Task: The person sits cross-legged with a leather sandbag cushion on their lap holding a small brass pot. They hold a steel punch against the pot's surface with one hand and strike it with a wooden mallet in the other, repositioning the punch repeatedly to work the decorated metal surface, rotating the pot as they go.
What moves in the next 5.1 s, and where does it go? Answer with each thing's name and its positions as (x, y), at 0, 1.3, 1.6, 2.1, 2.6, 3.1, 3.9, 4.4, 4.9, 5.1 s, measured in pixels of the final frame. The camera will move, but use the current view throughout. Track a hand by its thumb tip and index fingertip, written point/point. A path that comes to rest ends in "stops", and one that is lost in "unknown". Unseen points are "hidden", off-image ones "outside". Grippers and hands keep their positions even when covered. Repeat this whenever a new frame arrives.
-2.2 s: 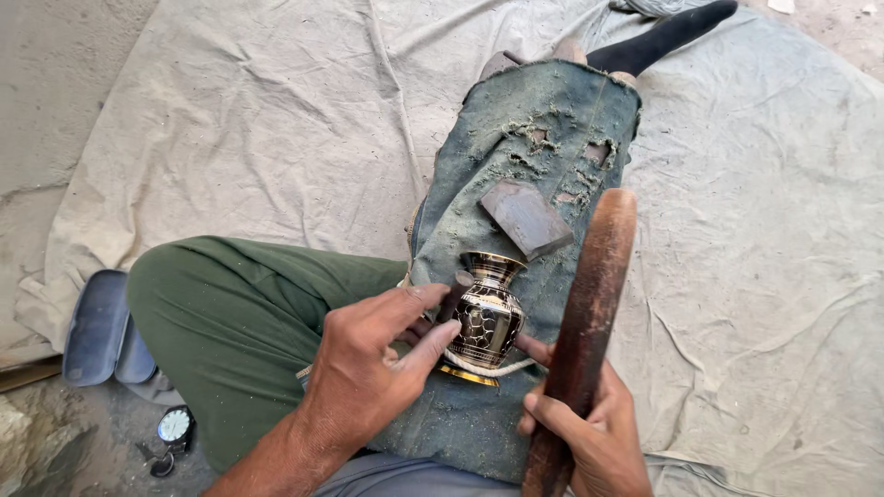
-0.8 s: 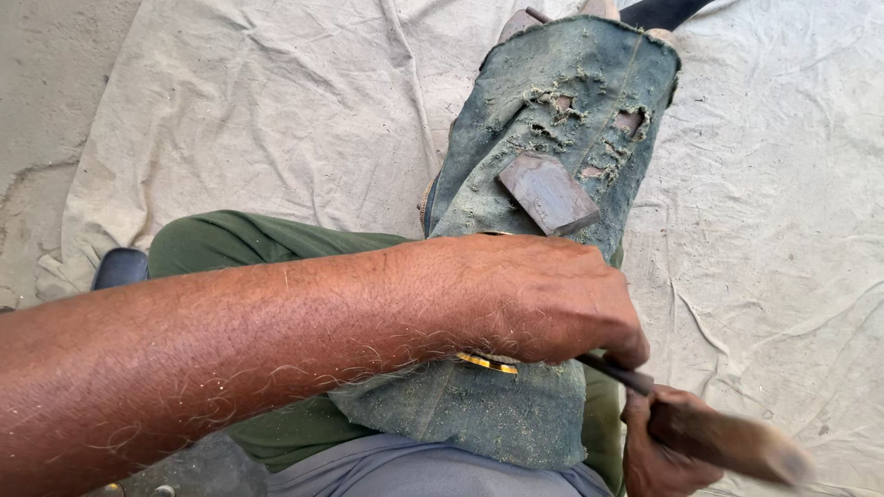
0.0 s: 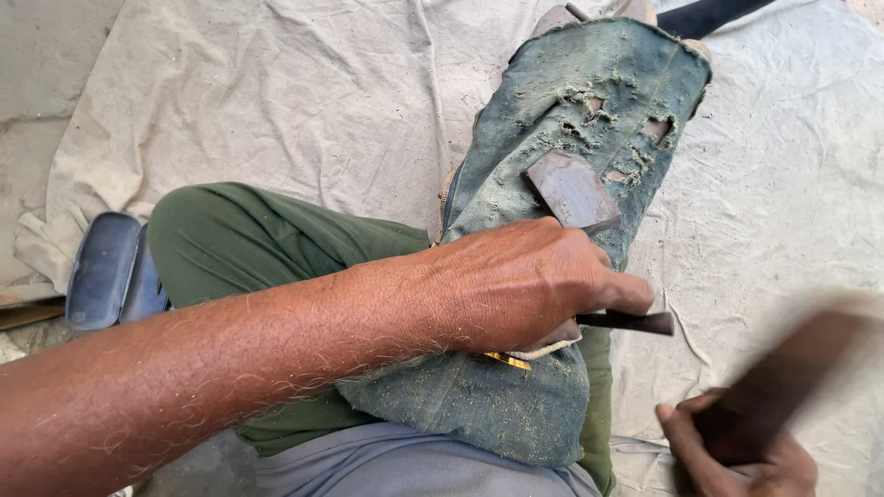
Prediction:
wooden mallet stick: (773, 387) (774, 248) (840, 373) (754, 433) (695, 419) (782, 403) (773, 427) (812, 388) (877, 230) (883, 162)
dark steel punch: (619, 320) (585, 278) (621, 299) (631, 367) (618, 372) (644, 296) (647, 352) (636, 301) (587, 244) (547, 242)
left hand: (578, 332)/(654, 310) (574, 315)/(590, 260) (587, 317)/(623, 289) (619, 352)/(606, 359) (593, 354)/(571, 355) (607, 313)/(649, 296) (649, 340)/(644, 348) (595, 323)/(659, 293) (576, 290)/(595, 240) (566, 276)/(541, 233)
right hand: (663, 417)/(686, 414) (750, 332)/(793, 306) (740, 377)/(775, 369) (642, 395)/(655, 403) (662, 399)/(689, 399) (678, 396)/(706, 386) (663, 372)/(717, 374) (710, 377)/(740, 367) (783, 320)/(806, 277) (770, 298)/(804, 244)

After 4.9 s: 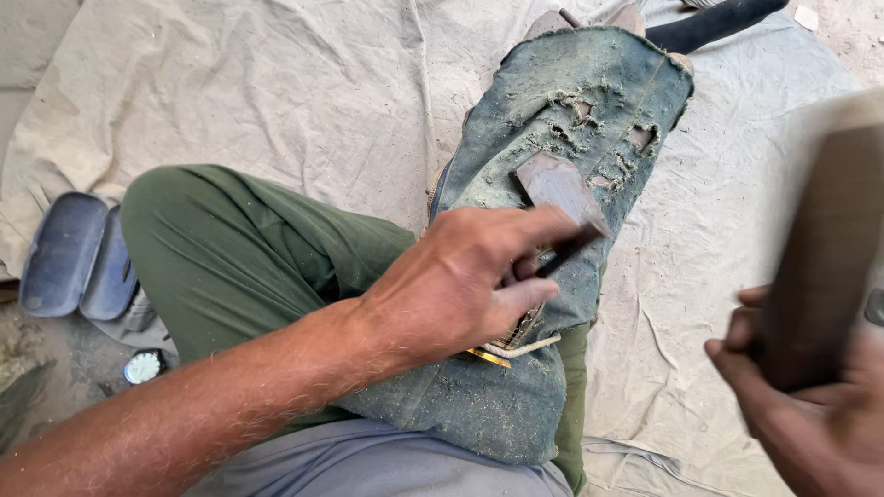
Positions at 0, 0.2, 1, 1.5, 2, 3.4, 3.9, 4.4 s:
wooden mallet stick: (822, 255) (829, 193) (809, 161) (768, 410) (735, 424) (809, 307) (857, 195) (643, 163)
dark steel punch: (562, 254) (523, 250) (587, 268) (611, 318) (622, 304) (582, 254) (527, 226) (518, 237)
left hand: (549, 299)/(569, 250) (541, 284)/(519, 240) (562, 309)/(584, 259) (571, 312)/(605, 304) (574, 328)/(655, 298) (553, 291)/(597, 232) (538, 266)/(530, 211) (532, 264)/(514, 226)
right hand: (738, 336)/(760, 297) (728, 315)/(759, 265) (701, 298)/(728, 244) (672, 391)/(717, 374) (605, 409)/(639, 407) (732, 316)/(779, 282) (755, 279)/(797, 227) (755, 253)/(737, 208)

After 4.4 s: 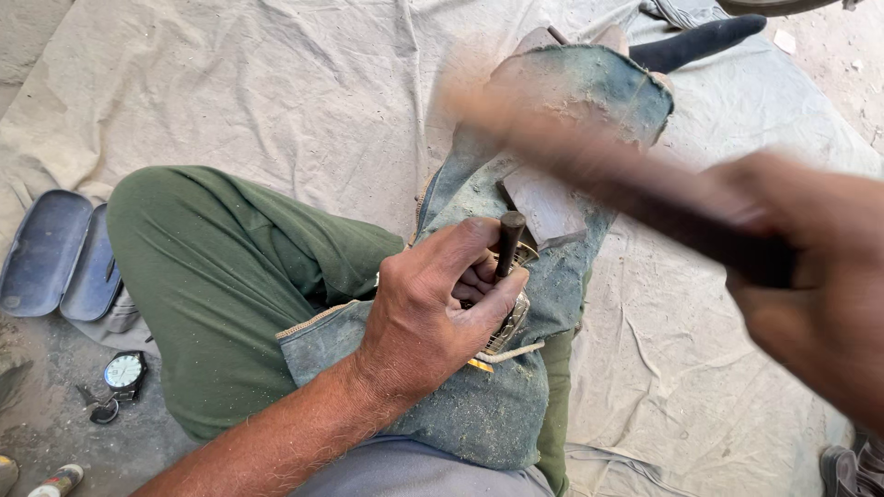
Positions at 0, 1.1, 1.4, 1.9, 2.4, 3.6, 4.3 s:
wooden mallet stick: (628, 179) (738, 367) (732, 428) (772, 364) (811, 250) (624, 202) (773, 364)
dark steel punch: (506, 250) (587, 301) (594, 276) (581, 283) (561, 248) (536, 231) (554, 234)
left hand: (519, 276)/(502, 239) (545, 324)/(587, 290) (559, 312)/(618, 266) (545, 315)/(617, 271) (542, 287)/(582, 228) (533, 278)/(524, 233) (538, 278)/(570, 214)
right hand: (734, 269)/(717, 225) (649, 387)/(682, 368) (629, 402)/(666, 399) (669, 379)/(697, 363) (713, 315)/(758, 266) (706, 266)/(697, 225) (727, 338)/(799, 301)

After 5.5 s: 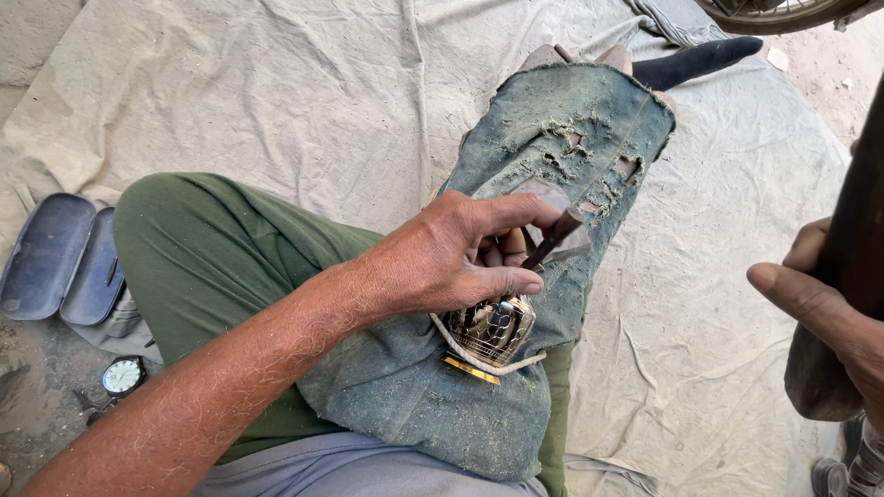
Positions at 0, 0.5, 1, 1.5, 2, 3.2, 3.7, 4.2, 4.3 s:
wooden mallet stick: (849, 262) (850, 198) (653, 302) (557, 359) (557, 361) (543, 365) (704, 412) (668, 263) (614, 281)
dark steel punch: (548, 242) (540, 233) (558, 266) hidden hidden (476, 309) (497, 303) (520, 314) (511, 314)
left hand: (536, 292)/(564, 230) (532, 284)/(550, 224) (540, 310)/(574, 254) (508, 406)/(513, 376) (536, 356)/(549, 335) (493, 347)/(486, 304) (507, 343)/(508, 281) (517, 342)/(521, 292) (514, 341)/(516, 296)
right hand: (753, 290)/(784, 296) (743, 303)/(769, 250) (652, 379)/(679, 319) (529, 370)/(535, 346) (532, 362)/(539, 346) (527, 363)/(529, 346) (650, 400)/(686, 354) (686, 362)/(706, 298) (700, 350)/(702, 282)

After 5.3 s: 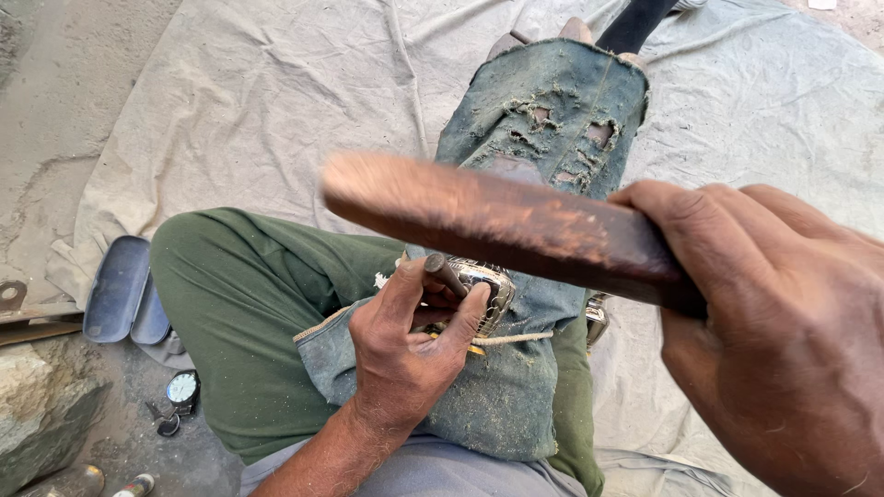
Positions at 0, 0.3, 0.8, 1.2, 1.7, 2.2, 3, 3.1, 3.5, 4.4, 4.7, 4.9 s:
wooden mallet stick: (525, 232) (548, 169) (790, 198) (698, 318) (603, 352) (607, 319) (596, 347) (596, 351) (598, 346) (595, 346) (595, 348) (598, 353)
dark steel punch: (449, 277) (474, 272) (538, 271) (550, 267) (152, 299) (138, 282) hidden hidden hidden hidden hidden hidden
open blue glasses case: (124, 293) (124, 293) (124, 293) (124, 293) (124, 293) (124, 293) (129, 314) (132, 314) (148, 329) (123, 403) (85, 427) (85, 427)
left hand: (482, 295)/(455, 271) (496, 297)/(476, 270) (520, 304)/(528, 258) (528, 296)/(545, 252) (172, 309)/(160, 296) (172, 281)/(138, 257) (187, 349)/(161, 327) (183, 351)/(160, 329) (163, 378)/(152, 362) (158, 435)/(132, 428) (210, 365)/(197, 326) (200, 384)/(182, 351)
right hand: (664, 286)/(638, 196) (690, 284)/(681, 203) (698, 329)/(719, 298) (670, 387)/(694, 344) (572, 376)/(581, 358) (577, 356)/(591, 332) (568, 366)/(577, 348) stops

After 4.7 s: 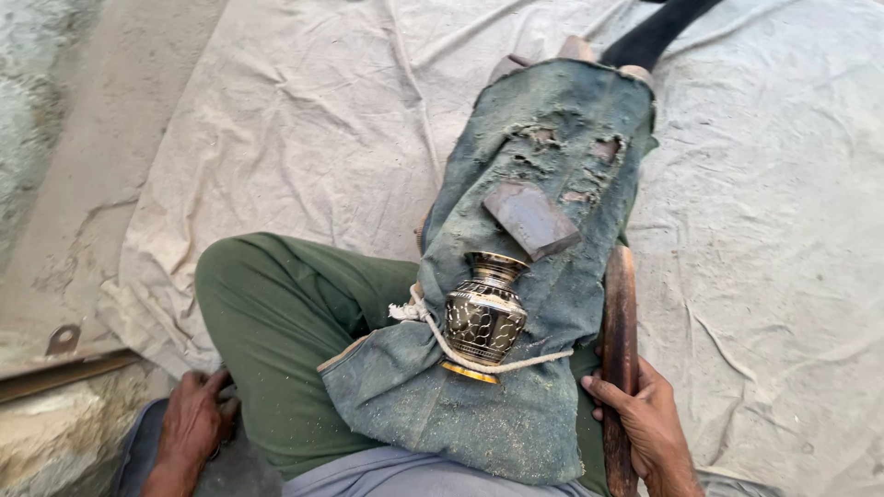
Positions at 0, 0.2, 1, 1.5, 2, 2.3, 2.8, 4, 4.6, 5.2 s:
wooden mallet stick: (620, 362) (623, 366) (624, 368) (638, 409) (717, 394) (761, 415) (785, 473) (689, 415) (676, 416) (708, 360)
dark steel punch: hidden hidden (311, 336) (545, 323) (553, 323) (571, 334) (578, 363) (592, 375) (586, 359) (564, 306)
left hand: (244, 392)/(231, 355) (237, 411)/(218, 379) (310, 372)/(320, 342) (529, 359)/(546, 318) (535, 352)/(566, 312) (537, 343)/(584, 323) (556, 348)/(596, 357) (571, 361)/(578, 368) (579, 350)/(570, 360) (549, 326)/(585, 299)
right hand: (586, 380)/(595, 358) (591, 381)/(599, 359) (594, 380)/(600, 359) (613, 426)/(620, 405) (641, 473)/(663, 433) (658, 465)/(695, 443) (631, 478)/outside (635, 393)/(658, 397) (641, 405)/(675, 398) (691, 420)/(715, 391)

